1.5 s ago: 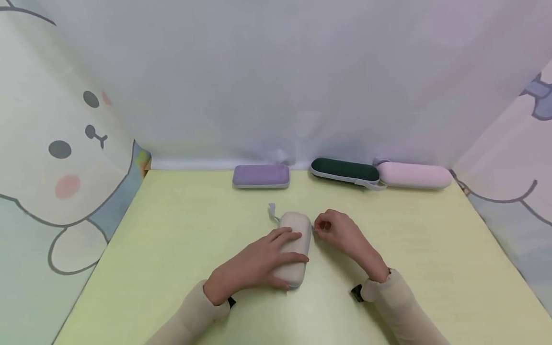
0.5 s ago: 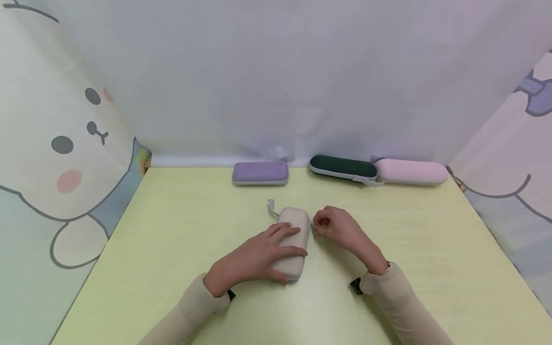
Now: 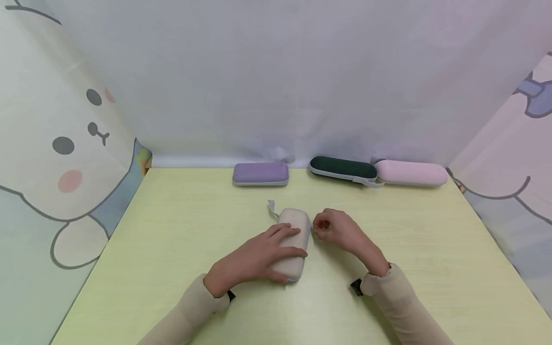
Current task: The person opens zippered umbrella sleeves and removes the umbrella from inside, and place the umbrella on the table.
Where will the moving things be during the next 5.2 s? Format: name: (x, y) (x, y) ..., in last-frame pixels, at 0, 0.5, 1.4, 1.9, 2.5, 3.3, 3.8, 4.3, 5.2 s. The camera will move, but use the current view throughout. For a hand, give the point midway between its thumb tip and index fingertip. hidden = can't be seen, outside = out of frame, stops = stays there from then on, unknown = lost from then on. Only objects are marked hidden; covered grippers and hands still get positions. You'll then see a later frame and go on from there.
right hand: (317, 235) (317, 239) (316, 245) (316, 248) (316, 253) (316, 258) (316, 261) (313, 264) (313, 267)

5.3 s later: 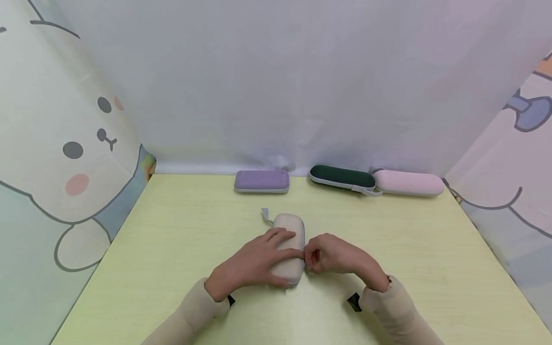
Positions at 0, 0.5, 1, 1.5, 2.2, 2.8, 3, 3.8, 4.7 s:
left hand: (297, 275) (295, 272) (296, 271) (296, 270) (297, 266) (297, 261) stops
right hand: (313, 273) (313, 275) (313, 278) (312, 281) (316, 274) (322, 257) (323, 254) (321, 251) (325, 258)

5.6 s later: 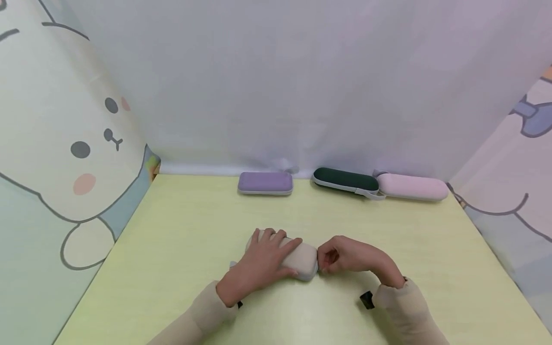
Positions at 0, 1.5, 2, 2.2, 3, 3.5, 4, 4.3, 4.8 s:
cream zippered umbrella case: (283, 256) (279, 256) (286, 263) stops
left hand: (300, 261) (285, 258) (285, 261) (286, 265) stops
right hand: (327, 276) (324, 267) (322, 251) (320, 248) (323, 252) (322, 259) (320, 262) (319, 265) (317, 269)

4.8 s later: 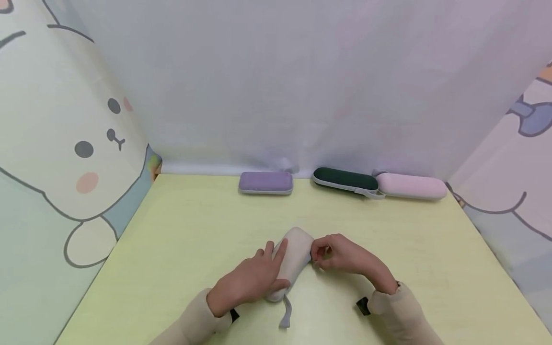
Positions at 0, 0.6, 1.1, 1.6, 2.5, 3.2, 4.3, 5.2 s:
cream zippered umbrella case: (288, 264) (288, 264) (288, 264) (288, 264) (286, 267) (285, 268) (283, 233) (290, 233)
left hand: (287, 266) (288, 267) (287, 266) (287, 267) (286, 269) (285, 268) (280, 239) (284, 240)
right hand: (317, 267) (316, 269) (313, 274) (309, 280) (304, 294) (304, 292) (292, 238) (305, 237)

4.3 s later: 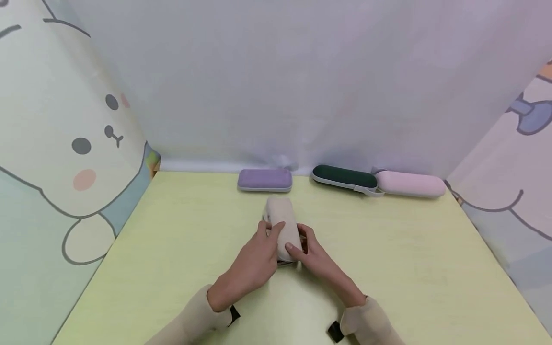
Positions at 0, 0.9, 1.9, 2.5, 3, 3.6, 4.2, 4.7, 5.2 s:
cream folded umbrella: hidden (276, 224) (275, 224) (267, 225) (244, 219) (194, 233) (159, 212) (145, 202) (147, 203)
left hand: (279, 237) (284, 237) (282, 225) (277, 219) (249, 220) (199, 228) (164, 207) (146, 199) (177, 186)
right hand: (291, 236) (304, 234) (301, 235) stops

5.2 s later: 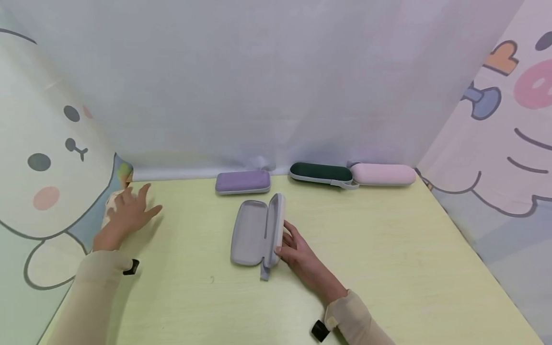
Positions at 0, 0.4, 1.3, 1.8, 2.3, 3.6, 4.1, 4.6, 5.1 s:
cream zippered umbrella case: (260, 232) (259, 231) (259, 231) (282, 215) (336, 192) (409, 204) (415, 212) (421, 221) (421, 221)
purple zippered umbrella case: (242, 182) (242, 182) (243, 181) (242, 182) (237, 188) (226, 214) (226, 214) (226, 220) (232, 228)
left hand: (150, 195) (194, 173) (236, 178) (235, 183) (230, 190) (216, 220) (216, 220) (217, 224) (223, 234)
right hand: (277, 236) (277, 235) (277, 235) (303, 221) (357, 200) (439, 209) unknown

